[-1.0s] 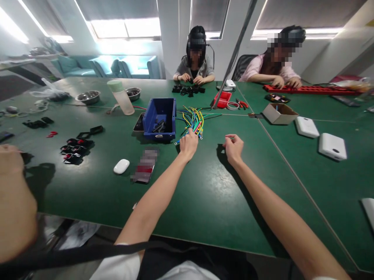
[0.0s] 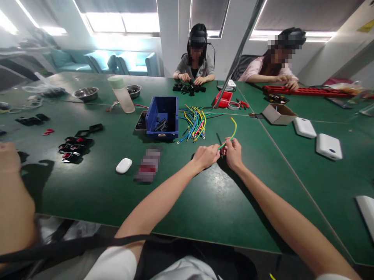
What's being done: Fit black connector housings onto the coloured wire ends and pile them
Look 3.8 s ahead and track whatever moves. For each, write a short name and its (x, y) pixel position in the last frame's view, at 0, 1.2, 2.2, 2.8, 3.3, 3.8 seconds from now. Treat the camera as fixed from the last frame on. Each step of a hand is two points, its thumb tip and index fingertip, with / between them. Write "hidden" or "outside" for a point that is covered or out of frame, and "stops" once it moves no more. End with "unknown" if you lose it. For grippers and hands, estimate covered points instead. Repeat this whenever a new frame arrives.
yellow-green wire with ring terminals: (230, 138) (252, 147) (250, 147) (250, 150) (247, 149) (243, 150)
black connector housing: hidden hidden (166, 121) (196, 152) (202, 158) (202, 158)
left hand: (218, 152)/(218, 149) (170, 127)/(166, 124) (169, 119)/(167, 116) (205, 152)/(202, 149) (208, 160)/(208, 157) (208, 159)/(209, 157)
right hand: (226, 140)/(226, 141) (247, 148)/(249, 147) (246, 148)/(248, 147) (245, 150)/(248, 149) (242, 150)/(245, 149) (238, 151)/(240, 151)

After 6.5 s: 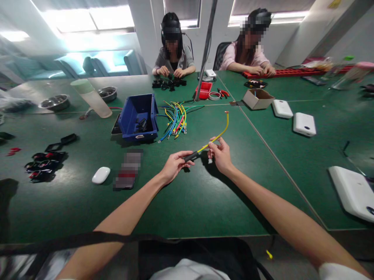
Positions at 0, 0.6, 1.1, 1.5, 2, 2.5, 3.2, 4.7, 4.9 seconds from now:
right hand: (209, 143)/(211, 141) (209, 143)/(212, 142) (208, 143)/(211, 142) (208, 144)/(210, 142) (207, 144)/(209, 142) (207, 144)/(209, 142) (207, 145)/(207, 142) (200, 151)/(206, 139) (199, 151)/(205, 139)

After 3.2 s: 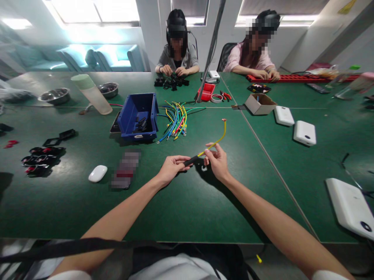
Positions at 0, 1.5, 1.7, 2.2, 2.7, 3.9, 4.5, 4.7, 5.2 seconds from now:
yellow-green wire with ring terminals: (216, 143) (218, 142) (217, 140) (212, 138) (211, 138) (244, 128) (247, 125) (248, 125) (243, 126)
black connector housing: (191, 161) (193, 163) (193, 164) (195, 161) (194, 160) (240, 151) (244, 144) (245, 143) hidden
left hand: (189, 167)/(191, 160) (189, 166)/(190, 162) (191, 168)/(192, 163) (193, 168)/(193, 161) (193, 167)/(193, 162) (186, 164)/(188, 165) stops
right hand: (205, 150)/(206, 147) (199, 156)/(205, 143) (197, 156)/(204, 144) (198, 153)/(204, 140) (198, 152)/(202, 140) (239, 143)/(240, 141) (245, 139)/(247, 137) (245, 137)/(248, 136) (246, 141)/(247, 139)

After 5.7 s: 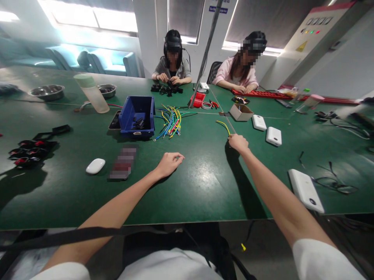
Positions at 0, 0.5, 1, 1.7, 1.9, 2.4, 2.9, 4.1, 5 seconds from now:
left hand: (183, 159)/(184, 160) (183, 159)/(184, 161) (174, 158)/(178, 149) (136, 119)/(139, 115) (145, 121)/(142, 117) (146, 127)/(144, 123) (146, 121)/(143, 119) (147, 118)/(143, 118) (145, 118)/(143, 114)
right hand: (229, 139)/(230, 139) (230, 134)/(232, 134) (205, 144)/(205, 145) stops

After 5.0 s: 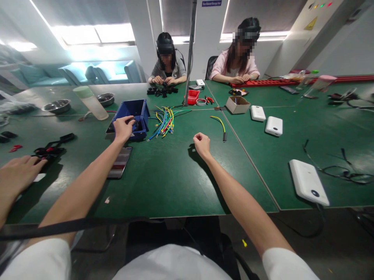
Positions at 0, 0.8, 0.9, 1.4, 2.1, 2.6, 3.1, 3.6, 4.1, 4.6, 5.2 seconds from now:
black connector housing: (130, 121) (163, 148) (165, 151) (162, 152) stops
yellow-green wire with ring terminals: hidden hidden hidden hidden hidden (170, 118) (172, 120) (178, 122) (183, 126) (190, 136) (194, 138)
left hand: (135, 120)/(133, 117) (166, 148)/(165, 146) (169, 152)/(169, 151) (165, 153)/(167, 151) (166, 154)/(168, 153) stops
right hand: (196, 139)/(194, 141) (196, 139)/(195, 140) (195, 140)/(194, 140) (192, 140)/(190, 140) (175, 124)/(174, 125) (168, 123)/(172, 126) (170, 124)/(172, 127) (177, 123)/(176, 126) (181, 125)/(182, 130) (188, 134)/(190, 140) (190, 137)/(191, 142)

